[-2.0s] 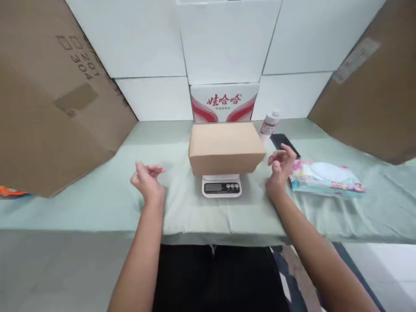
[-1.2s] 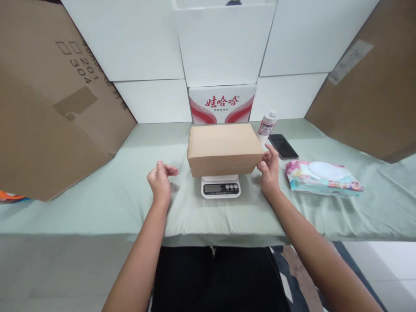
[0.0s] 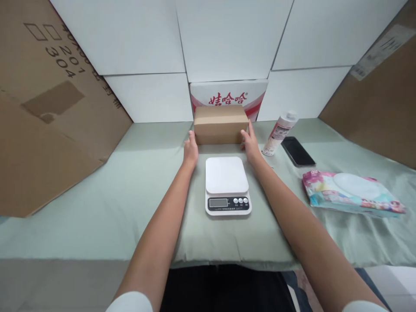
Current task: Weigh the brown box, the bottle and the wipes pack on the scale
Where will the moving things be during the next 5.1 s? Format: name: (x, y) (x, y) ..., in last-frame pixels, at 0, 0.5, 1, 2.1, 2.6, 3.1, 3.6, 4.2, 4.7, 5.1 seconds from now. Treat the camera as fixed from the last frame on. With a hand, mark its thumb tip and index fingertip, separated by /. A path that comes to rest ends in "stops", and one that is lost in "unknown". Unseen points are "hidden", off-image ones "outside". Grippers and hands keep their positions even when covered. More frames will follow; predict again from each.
white bottle with red label: (279, 133) (279, 133) (272, 129) (229, 152) (270, 129) (278, 133) stops
colorful wet wipes pack: (352, 193) (352, 193) (352, 193) (352, 193) (352, 193) (352, 193) (352, 193) (352, 193) (356, 196) (320, 181)
left hand: (190, 128)/(199, 129) (160, 132)/(178, 129) (164, 132)/(185, 133) (164, 132)/(185, 133) (163, 132)/(184, 133) (164, 132)/(184, 132) (163, 131)/(184, 133) (171, 127)/(183, 128) (352, 231)/(319, 164) (316, 208)/(286, 146)

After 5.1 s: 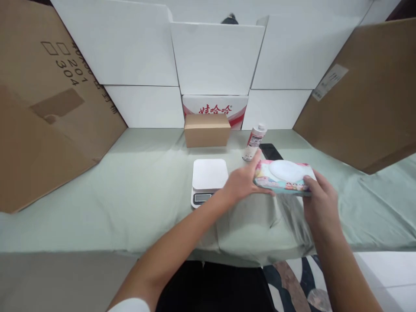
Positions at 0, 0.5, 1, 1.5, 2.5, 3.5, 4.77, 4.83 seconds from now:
colorful wet wipes pack: (284, 177) (213, 163) (211, 164) (211, 164) (212, 164) (292, 178) (300, 184) (300, 184)
left hand: (278, 197)/(259, 149) (205, 181)/(191, 145) (185, 176)/(176, 148) (179, 161)/(178, 162) (195, 179)/(188, 151) (274, 176)/(260, 151) outside/(258, 305) outside/(259, 307)
right hand: (307, 177)/(302, 169) (221, 164)/(227, 150) (242, 160)/(249, 145) (232, 162)/(234, 148) (220, 177)/(228, 148) (308, 180)/(307, 166) (243, 148)/(252, 145) (241, 149)/(250, 146)

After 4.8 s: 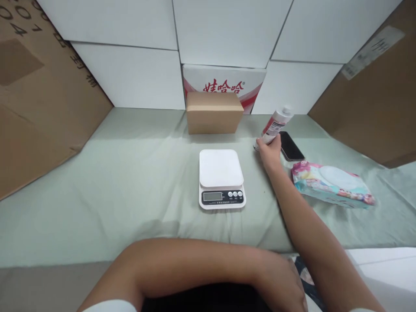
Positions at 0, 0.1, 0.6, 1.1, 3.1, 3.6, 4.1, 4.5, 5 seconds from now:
brown cardboard box: (214, 113) (214, 113) (214, 113) (214, 113) (215, 113) (240, 130) (228, 146) stops
white bottle with red label: (275, 126) (273, 125) (233, 140) (289, 127) stops
left hand: outside/(275, 309) outside/(274, 308) (282, 306)/(274, 303) (287, 274)/(283, 276) unknown
right hand: (257, 136)/(267, 132) (255, 137)/(265, 134) (218, 161)/(225, 148) (266, 140)/(267, 122) (236, 118)/(241, 112) (258, 163)/(276, 134) (253, 182)/(271, 159) (269, 178)/(282, 153) (265, 179)/(279, 148)

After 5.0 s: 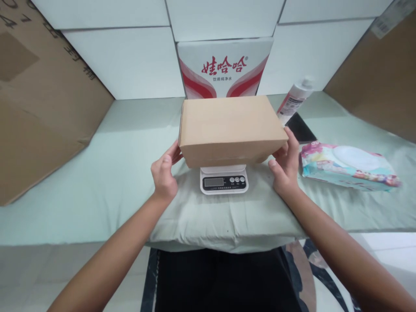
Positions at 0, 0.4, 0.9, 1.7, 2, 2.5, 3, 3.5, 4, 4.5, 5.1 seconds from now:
brown cardboard box: (231, 131) (219, 85) (217, 99) stops
colorful wet wipes pack: (348, 166) (348, 166) (348, 166) (352, 168) (354, 165) (254, 136) (223, 143) stops
left hand: (166, 154)/(179, 140) (161, 96)/(185, 91) (175, 100)/(185, 98) (343, 184)/(323, 132) (342, 179)/(330, 138) (243, 166)/(232, 107) (214, 166)/(202, 120) (152, 117)/(168, 126) (173, 121)/(166, 141) (179, 130)/(175, 148) (200, 160)/(198, 123)
right hand: (269, 163)/(285, 128) (259, 102)/(266, 78) (245, 100)/(246, 89) (373, 182)/(388, 159) (356, 177)/(367, 156) (262, 150)/(275, 114) (228, 153)/(237, 127) (270, 132)/(261, 126) (257, 131)/(251, 141) (255, 130)/(250, 141) (260, 136)/(247, 124)

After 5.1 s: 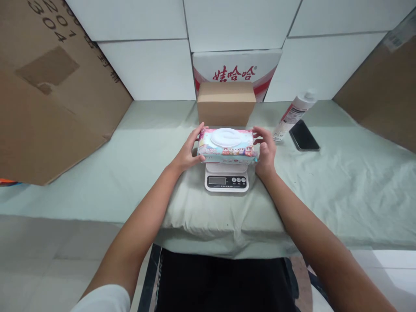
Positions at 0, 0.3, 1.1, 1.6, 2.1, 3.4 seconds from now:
white bottle with red label: (294, 114) (294, 114) (294, 114) (294, 114) (295, 113) (231, 132)
colorful wet wipes pack: (227, 145) (227, 144) (317, 175) (330, 174) stops
left hand: (206, 159)/(207, 126) (211, 162)/(206, 125) (294, 190)/(306, 154) (296, 171)/(297, 143) unknown
right hand: (261, 142)/(251, 130) (240, 157)/(243, 128) (326, 184)/(345, 153) (348, 160)/(366, 142) (275, 128)/(290, 121) (251, 132)/(251, 123)

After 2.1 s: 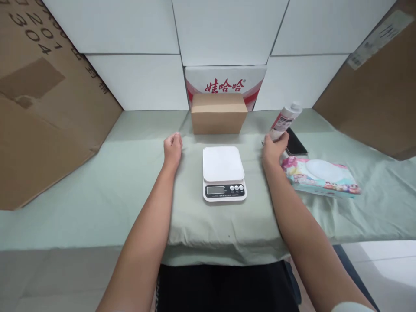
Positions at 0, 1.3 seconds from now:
white bottle with red label: (283, 121) (227, 141)
right hand: (266, 135)/(279, 129) (246, 141)/(245, 132)

